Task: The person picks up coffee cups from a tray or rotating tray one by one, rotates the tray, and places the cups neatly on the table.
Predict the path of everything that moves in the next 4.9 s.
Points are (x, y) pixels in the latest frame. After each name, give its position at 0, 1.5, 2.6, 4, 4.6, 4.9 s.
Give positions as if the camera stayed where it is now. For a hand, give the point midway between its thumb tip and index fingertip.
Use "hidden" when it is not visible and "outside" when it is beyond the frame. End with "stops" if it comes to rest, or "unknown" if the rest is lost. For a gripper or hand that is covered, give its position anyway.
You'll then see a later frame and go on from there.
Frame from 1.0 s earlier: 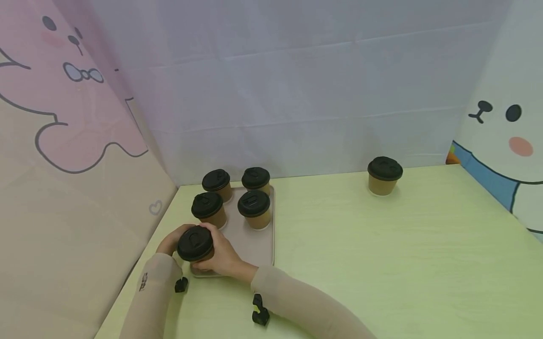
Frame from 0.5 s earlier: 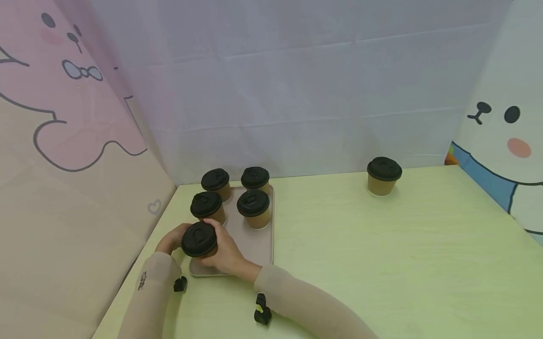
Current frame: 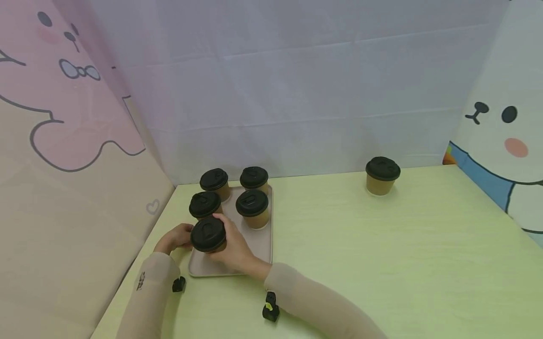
brown paper coffee cup with black lid: (210, 237) (258, 223) (307, 210) (347, 197) (364, 197) (374, 199)
right hand: (209, 234) (257, 221) (306, 208) (348, 195) (365, 194) (376, 194)

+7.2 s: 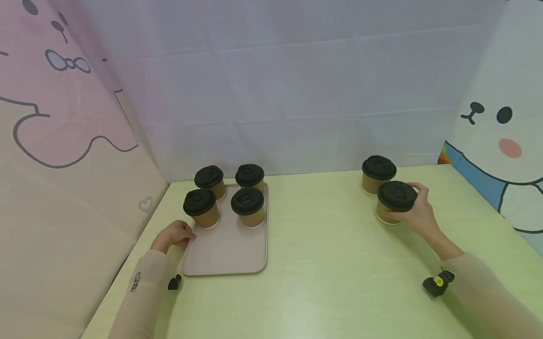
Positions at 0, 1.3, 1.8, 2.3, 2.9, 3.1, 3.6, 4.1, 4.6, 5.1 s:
right hand: (399, 197) (398, 198) (398, 197) (405, 190) (405, 186) (401, 185) (390, 182) (369, 182) (346, 180) (323, 181)

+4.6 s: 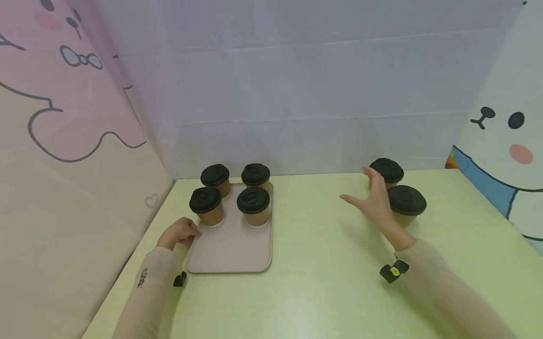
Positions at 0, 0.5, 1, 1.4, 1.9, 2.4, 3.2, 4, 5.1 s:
right hand: (353, 182) (330, 182) (313, 188) (299, 191) (281, 196) (269, 199) unknown

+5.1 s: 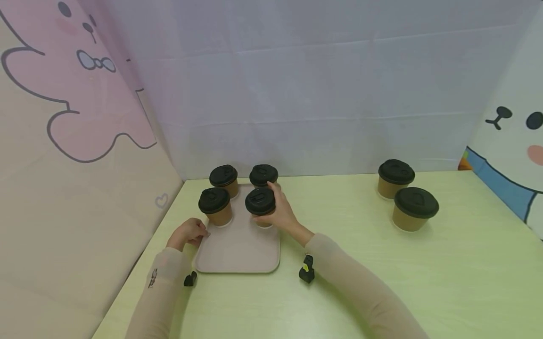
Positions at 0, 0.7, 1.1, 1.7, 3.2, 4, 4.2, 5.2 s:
brown paper coffee cup with black lid: (261, 207) (261, 207) (261, 207) hidden (258, 207) (272, 201) (274, 200) (291, 198)

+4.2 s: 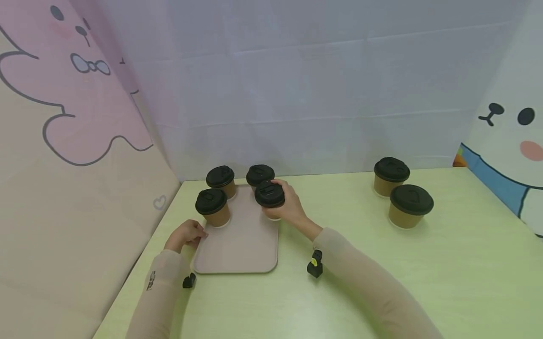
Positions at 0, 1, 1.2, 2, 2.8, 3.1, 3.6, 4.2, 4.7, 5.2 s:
brown paper coffee cup with black lid: (271, 200) (288, 197) (290, 196) (297, 195) (310, 192) (315, 191) (320, 188) (325, 185) (328, 182) (332, 180)
right hand: (266, 195) (284, 192) (286, 192) (294, 190) (307, 187) (312, 185) (318, 182) (322, 179) (325, 176) (330, 174)

